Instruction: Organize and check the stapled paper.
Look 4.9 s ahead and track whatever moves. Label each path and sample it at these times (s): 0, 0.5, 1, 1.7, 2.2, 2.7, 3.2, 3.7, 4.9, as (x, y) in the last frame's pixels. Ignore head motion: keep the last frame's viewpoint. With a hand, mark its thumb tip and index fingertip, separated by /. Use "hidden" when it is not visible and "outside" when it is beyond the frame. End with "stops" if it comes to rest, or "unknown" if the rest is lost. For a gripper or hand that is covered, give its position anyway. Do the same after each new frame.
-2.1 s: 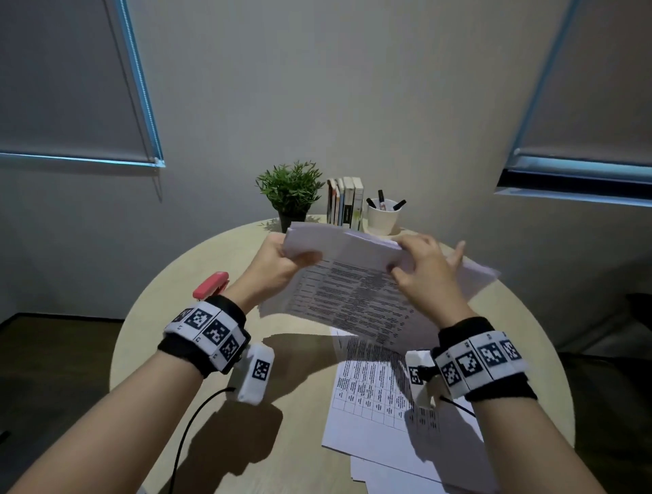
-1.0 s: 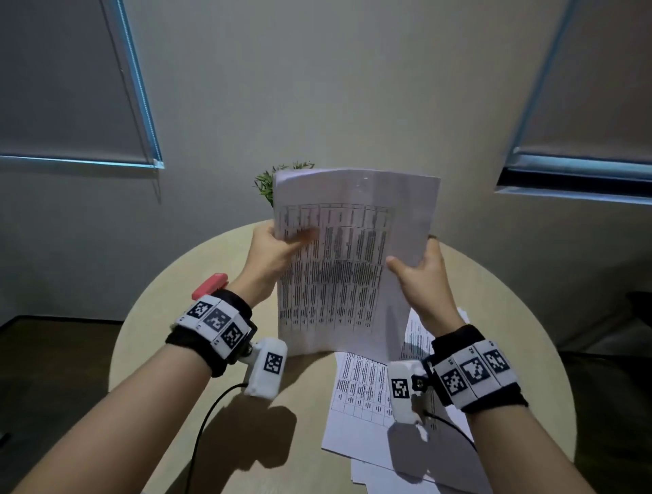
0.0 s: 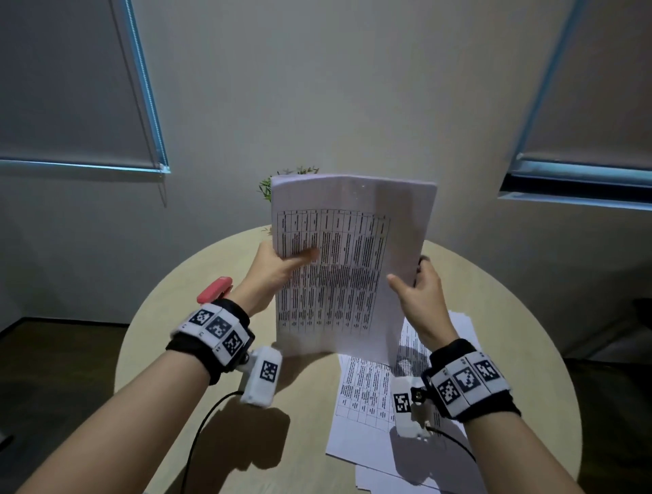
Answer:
stack of printed papers: (346, 268) (300, 308) (272, 376) stops
stack of printed papers: (390, 395) (390, 395) (390, 395) (409, 365) (416, 343) (427, 287) (407, 254) (405, 261) (383, 303)
left hand: (317, 251)/(314, 233) (273, 279)/(274, 273) (239, 322)/(229, 283) (356, 326)/(351, 311) (367, 325)/(365, 317) (380, 244)/(374, 228) (355, 236)/(356, 228) (318, 246)/(319, 241) (325, 277)/(321, 263)
right hand: (391, 274)/(396, 255) (407, 278)/(413, 272) (409, 360)/(416, 352) (406, 362)/(415, 354) (455, 332)/(477, 327) (465, 270)/(465, 257) (445, 287)/(483, 276) (463, 308)/(466, 300) (461, 308)/(461, 285)

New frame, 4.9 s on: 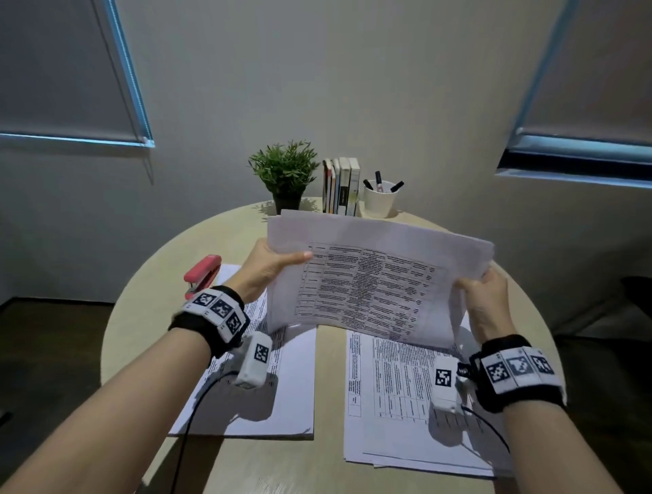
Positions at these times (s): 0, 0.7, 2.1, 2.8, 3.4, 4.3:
stack of printed papers: (372, 280) (376, 270) (357, 220) (239, 350) (270, 350) (270, 350)
stack of printed papers: (413, 387) (413, 387) (413, 387) (413, 387) (413, 387) (421, 348)
left hand: (314, 254)/(310, 240) (307, 232)/(304, 221) (307, 220)/(289, 194) (207, 322)/(207, 311) (242, 305)/(221, 269) (379, 324)/(366, 310)
right hand: (453, 285)/(454, 262) (462, 270)/(470, 244) (419, 229)/(420, 238) (403, 318)/(401, 318) (399, 332)/(403, 336) (402, 333)/(401, 333)

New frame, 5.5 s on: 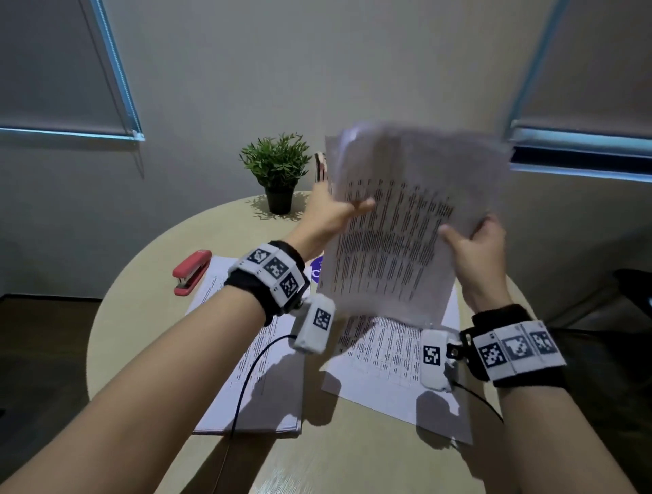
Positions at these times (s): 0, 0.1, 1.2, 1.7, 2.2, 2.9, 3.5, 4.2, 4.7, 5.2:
stack of printed papers: (402, 229) (396, 236) (298, 265) (301, 269) (331, 271) (379, 222) (370, 234) (395, 272) (404, 274) (401, 274)
single printed sheet: (397, 367) (397, 367) (395, 340) (435, 218) (343, 272) hidden hidden hidden hidden hidden
left hand: (374, 203)/(362, 186) (355, 232)/(352, 217) (271, 252)/(271, 249) (272, 256)/(270, 254) (309, 243)/(320, 254) (348, 230)/(347, 213) (304, 229)/(302, 223) (338, 265)/(335, 252) (342, 250)/(338, 240) (343, 250)/(342, 243)
right hand: (438, 225)/(452, 208) (423, 255)/(435, 236) (420, 337)/(434, 333) (497, 196)/(500, 187) (401, 255)/(405, 253) (416, 235)/(439, 215) (437, 275)/(440, 265) (472, 278)/(474, 265) (480, 270)/(489, 257) (488, 263)/(534, 216)

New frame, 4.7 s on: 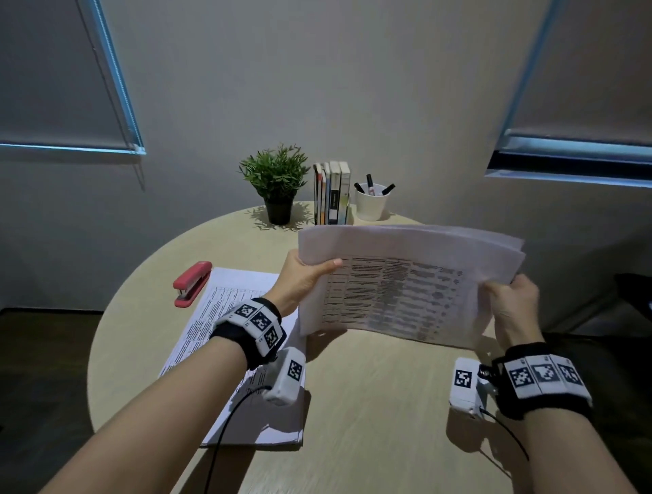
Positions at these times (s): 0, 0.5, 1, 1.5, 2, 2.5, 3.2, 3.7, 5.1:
stack of printed papers: (401, 285) (399, 285) (386, 288) (399, 262) (405, 284) (364, 229) (246, 342) (250, 345) (272, 319)
left hand: (342, 261)/(337, 251) (343, 261)/(341, 254) (335, 264)/(335, 259) (325, 241)/(327, 233) (342, 260)/(344, 258) (280, 211)/(226, 184) (201, 339)/(189, 325) (218, 340)/(190, 327) (238, 297)/(241, 286)
right hand: (477, 279)/(486, 266) (486, 272)/(529, 225) (454, 274)/(448, 218) (486, 253)/(488, 238) (481, 262)/(520, 216) (422, 222)/(410, 223) (299, 346)/(303, 338) (284, 363)/(304, 335) (311, 314)/(317, 307)

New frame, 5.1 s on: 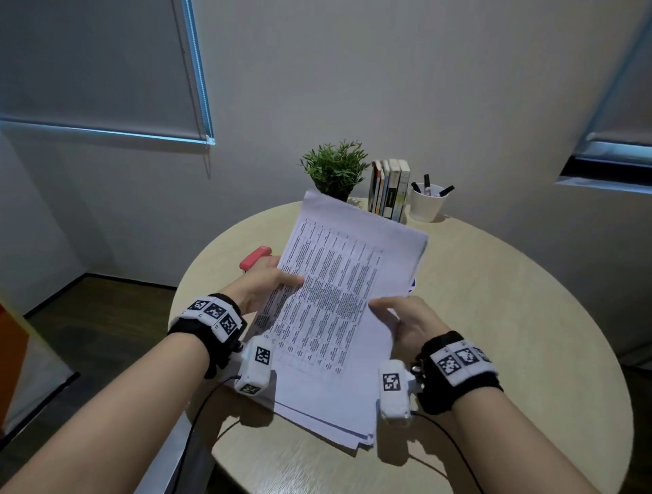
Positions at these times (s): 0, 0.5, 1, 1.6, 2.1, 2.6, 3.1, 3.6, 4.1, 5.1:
stack of printed papers: (331, 306) (397, 232) (381, 236) (399, 279) (404, 283) (408, 284) (404, 283) (405, 282) (406, 284) (398, 273)
left hand: (302, 281)/(304, 272) (361, 219)/(359, 213) (349, 235)/(337, 239) (331, 256)/(327, 246) (342, 244)/(335, 232) (337, 226)/(337, 227) (330, 209)/(338, 225) (339, 209)/(341, 226) (344, 275)/(342, 263) (346, 254)/(351, 252)
right hand: (370, 306)/(374, 300) (434, 230)/(440, 217) (420, 293)/(414, 291) (474, 276)/(480, 266) (491, 282)/(499, 258) (498, 280)/(494, 258) (508, 237)/(517, 262) (515, 237)/(512, 253) (475, 308)/(470, 291) (449, 276)/(447, 267)

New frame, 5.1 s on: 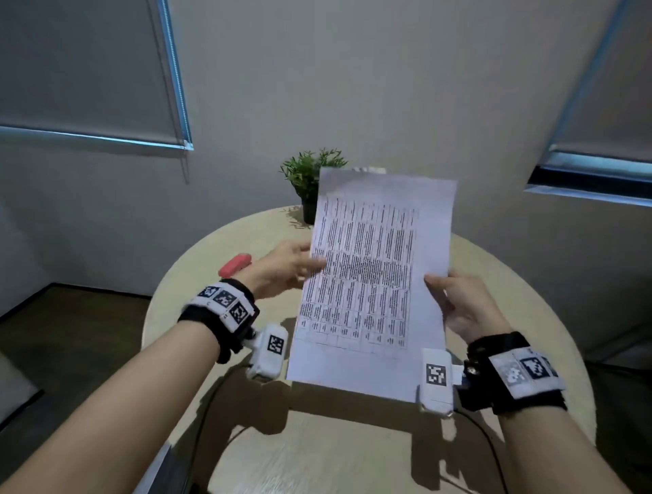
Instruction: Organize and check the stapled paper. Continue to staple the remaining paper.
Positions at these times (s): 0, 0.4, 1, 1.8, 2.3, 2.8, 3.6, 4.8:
red stapler: (235, 266) (235, 266) (235, 266) (254, 260) (266, 256) (371, 291) (379, 330) (404, 285)
stack of printed papers: (375, 280) (358, 355) (368, 424) (361, 416) (361, 416) (361, 416) (361, 416) (358, 420)
left hand: (325, 262)/(330, 260) (319, 332)/(313, 332) (344, 348)/(337, 347) (262, 260)/(241, 245) (257, 262)/(245, 266) (371, 306)/(353, 301) (326, 325)/(333, 301) (331, 326)/(327, 328)
right hand: (424, 282)/(422, 274) (417, 307)/(429, 295) (365, 336)/(356, 313) (354, 330)/(353, 327) (353, 329)/(353, 308) (372, 278)/(363, 288) (385, 302)/(372, 318) (427, 257)/(410, 270)

